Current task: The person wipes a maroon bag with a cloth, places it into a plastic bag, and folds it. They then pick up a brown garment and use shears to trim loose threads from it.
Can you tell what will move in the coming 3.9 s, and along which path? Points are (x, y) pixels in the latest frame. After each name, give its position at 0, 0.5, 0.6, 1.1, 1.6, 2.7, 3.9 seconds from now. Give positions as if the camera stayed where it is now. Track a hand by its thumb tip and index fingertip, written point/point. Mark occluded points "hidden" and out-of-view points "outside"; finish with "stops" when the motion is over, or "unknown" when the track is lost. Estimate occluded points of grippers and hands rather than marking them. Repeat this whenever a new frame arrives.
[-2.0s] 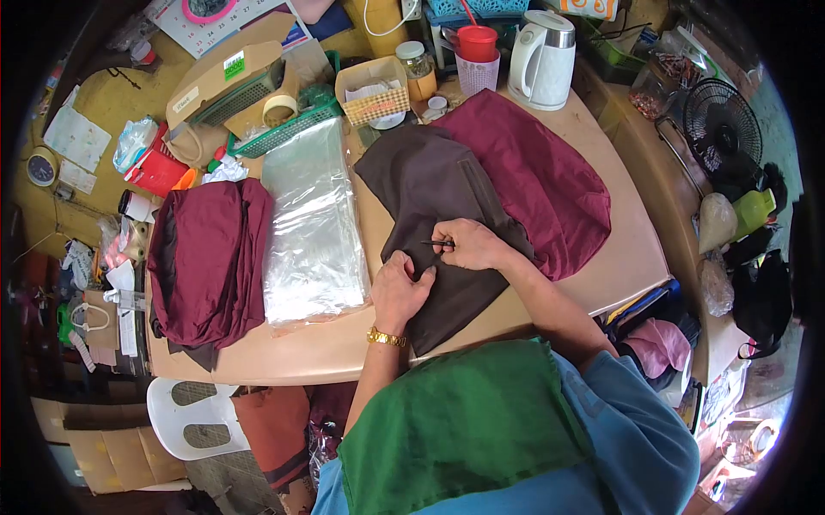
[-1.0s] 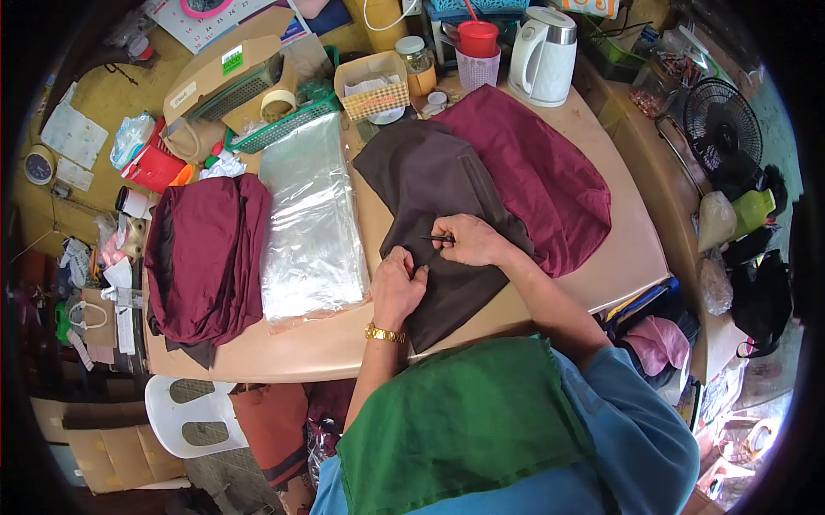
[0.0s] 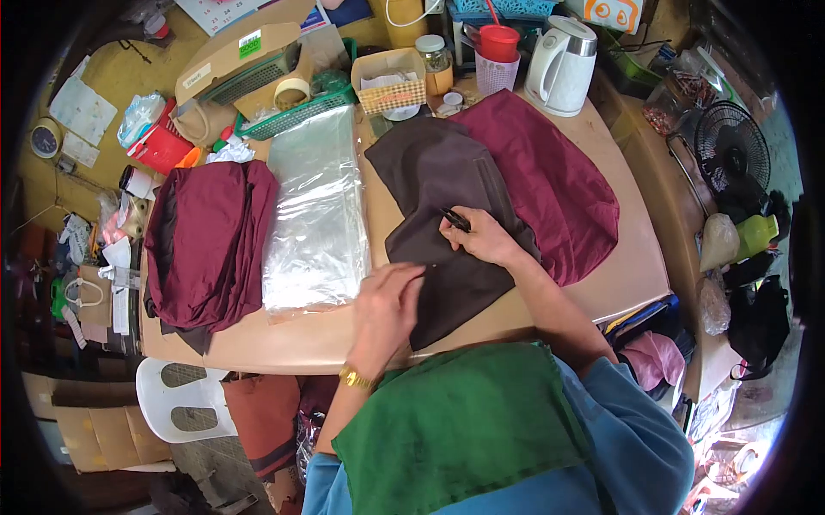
small black thread snips: (456, 220) (451, 264) (453, 262) (454, 266) (454, 264) (450, 258) (436, 243)
left hand: (422, 295)/(407, 272) (449, 296)/(418, 239) stops
right hand: (446, 228)/(448, 229) (449, 265)/(441, 260) (450, 267)/(441, 262) (454, 266)/(441, 264) (450, 266)/(440, 264) (440, 268)/(439, 254) (442, 260)/(443, 249)

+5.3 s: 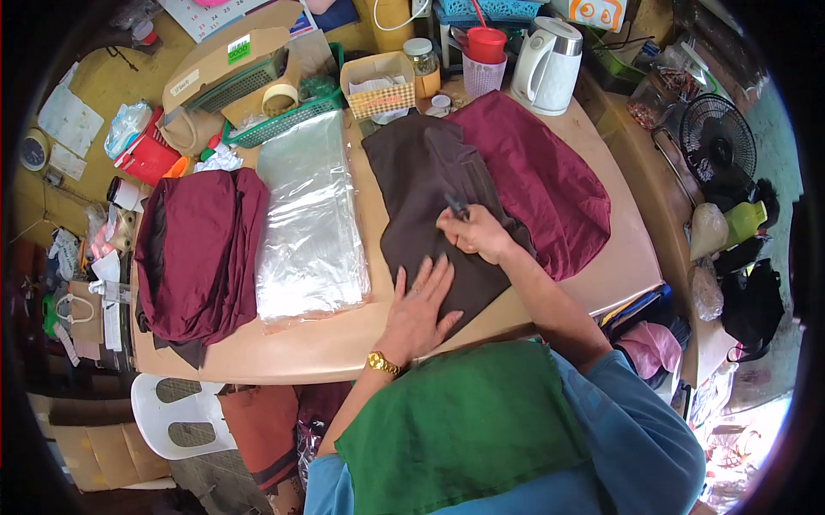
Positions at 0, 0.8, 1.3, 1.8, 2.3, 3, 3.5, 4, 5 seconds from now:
small black thread snips: (458, 209) (412, 251) stops
left hand: (456, 308)/(440, 263) (439, 317)/(436, 285) stops
right hand: (442, 223)/(442, 226) (429, 269)/(420, 251) (433, 270)/(421, 251) (435, 270)/(421, 253) (434, 270)/(421, 250) (434, 269)/(423, 251) (434, 269)/(422, 252) (434, 270)/(422, 252) (422, 265)/(421, 247)

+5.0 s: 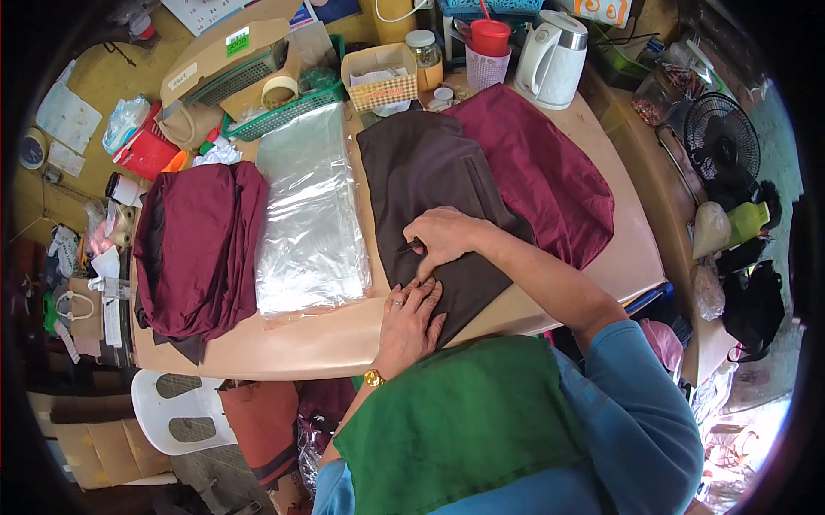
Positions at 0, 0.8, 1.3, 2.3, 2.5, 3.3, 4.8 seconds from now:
dark brown garment with maroon panel: (441, 200) (450, 192) (442, 181) (443, 179) (443, 180) (446, 182) (441, 217)
small black thread snips: (416, 243) (420, 218) (457, 187) (412, 261) (407, 267) (468, 221) (455, 293)
left hand: (441, 314)/(440, 282) (405, 314)/(386, 315) (405, 307)/(399, 292) (373, 267)/(389, 264) (375, 267)/(391, 263) (384, 276)/(391, 273) (387, 276)/(367, 249)
right hand: (424, 260)/(423, 242) (416, 221)/(410, 218) (431, 192)/(434, 195) (423, 268)/(416, 247) (423, 271)/(421, 262) (451, 218)/(460, 206) (454, 294)/(445, 265)

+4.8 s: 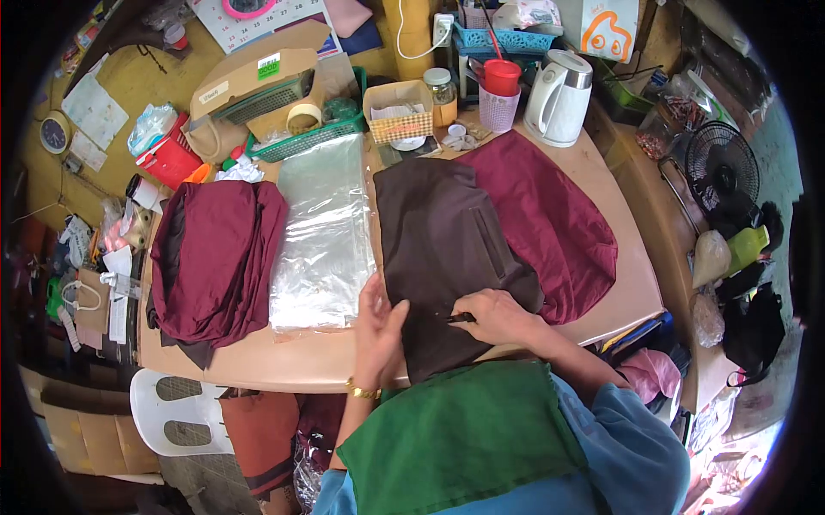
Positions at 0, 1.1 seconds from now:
dark brown garment with maroon panel: (449, 247) (485, 225)
small black thread snips: (459, 318) (520, 162)
left hand: (397, 299)/(379, 273) (447, 302)/(432, 261)
right hand: (458, 319)/(450, 292) (506, 166)/(500, 147)

